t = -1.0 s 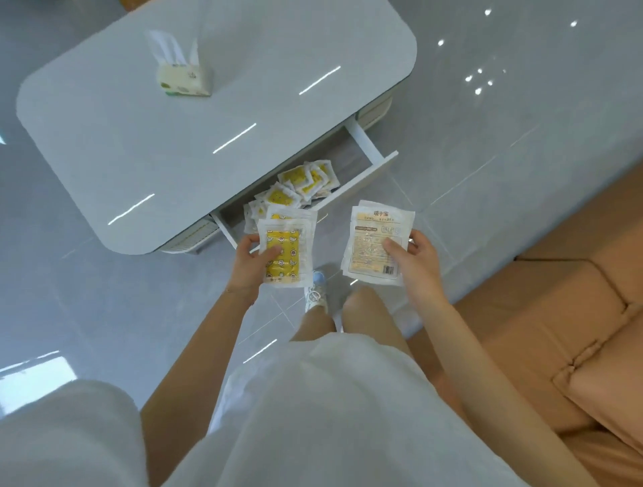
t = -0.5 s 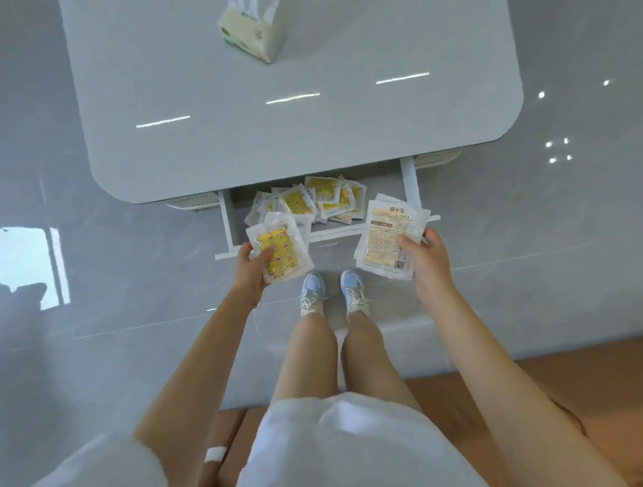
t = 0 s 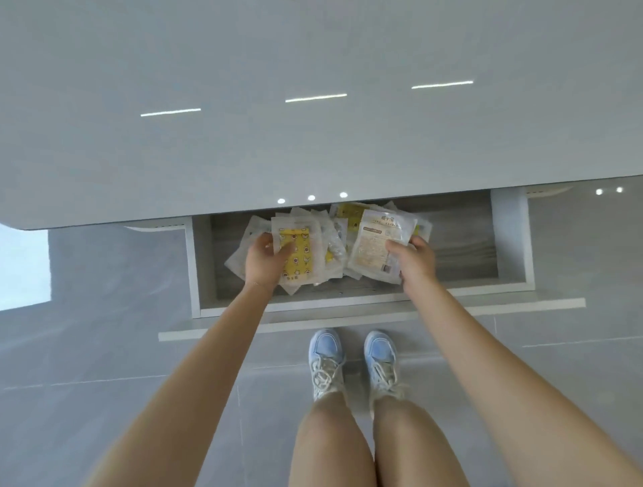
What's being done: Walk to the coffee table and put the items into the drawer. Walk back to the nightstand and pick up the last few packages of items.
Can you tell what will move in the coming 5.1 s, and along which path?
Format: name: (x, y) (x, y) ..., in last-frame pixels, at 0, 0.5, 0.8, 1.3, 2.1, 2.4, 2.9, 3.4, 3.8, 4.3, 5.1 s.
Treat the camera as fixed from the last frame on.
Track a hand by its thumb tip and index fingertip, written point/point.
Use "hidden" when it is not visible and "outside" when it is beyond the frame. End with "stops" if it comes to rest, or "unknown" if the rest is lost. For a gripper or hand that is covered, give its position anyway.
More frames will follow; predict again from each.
left hand: (291, 240)/(283, 237) (291, 258)/(265, 237) (258, 373)/(199, 291) unknown
right hand: (386, 244)/(391, 237) (384, 258)/(401, 233) (401, 363)/(427, 267) unknown

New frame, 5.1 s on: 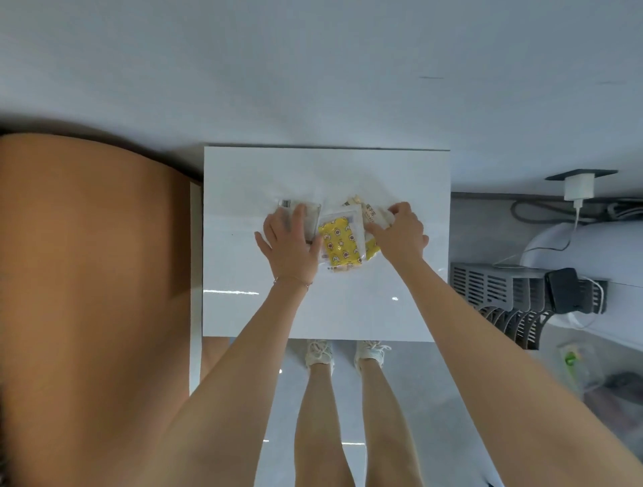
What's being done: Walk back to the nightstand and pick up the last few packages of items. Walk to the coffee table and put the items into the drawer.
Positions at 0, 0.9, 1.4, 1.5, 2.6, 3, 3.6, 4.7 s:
fanned bunch of beige and yellow packets: (328, 233) (329, 263) (308, 324) (297, 341) outside outside outside outside
stacked bunch of beige and yellow packets: (370, 223) (366, 246) (374, 275) (373, 286) outside outside outside outside
left hand: (319, 235)/(300, 207) (326, 261)/(314, 238) (301, 306)/(294, 304) (285, 319)/(281, 316) outside outside outside outside
right hand: (368, 223)/(386, 216) (367, 254)/(363, 248) (393, 283)/(389, 275) (393, 294)/(387, 287) outside outside outside outside

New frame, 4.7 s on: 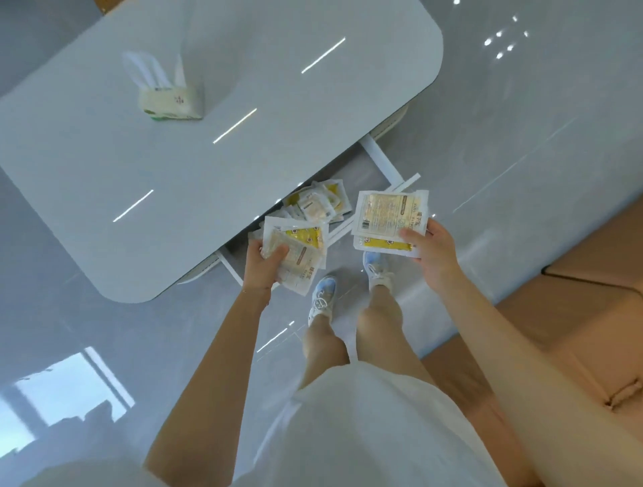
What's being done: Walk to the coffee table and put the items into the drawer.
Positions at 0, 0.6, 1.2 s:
fanned bunch of beige and yellow packets: (294, 251) (303, 230) (297, 221)
stacked bunch of beige and yellow packets: (391, 221) (361, 178) (343, 186)
left hand: (284, 247)/(274, 244) (297, 228)/(290, 231) (296, 211)/(293, 217)
right hand: (398, 233)/(403, 221) (371, 179)/(369, 173) (351, 187)/(352, 184)

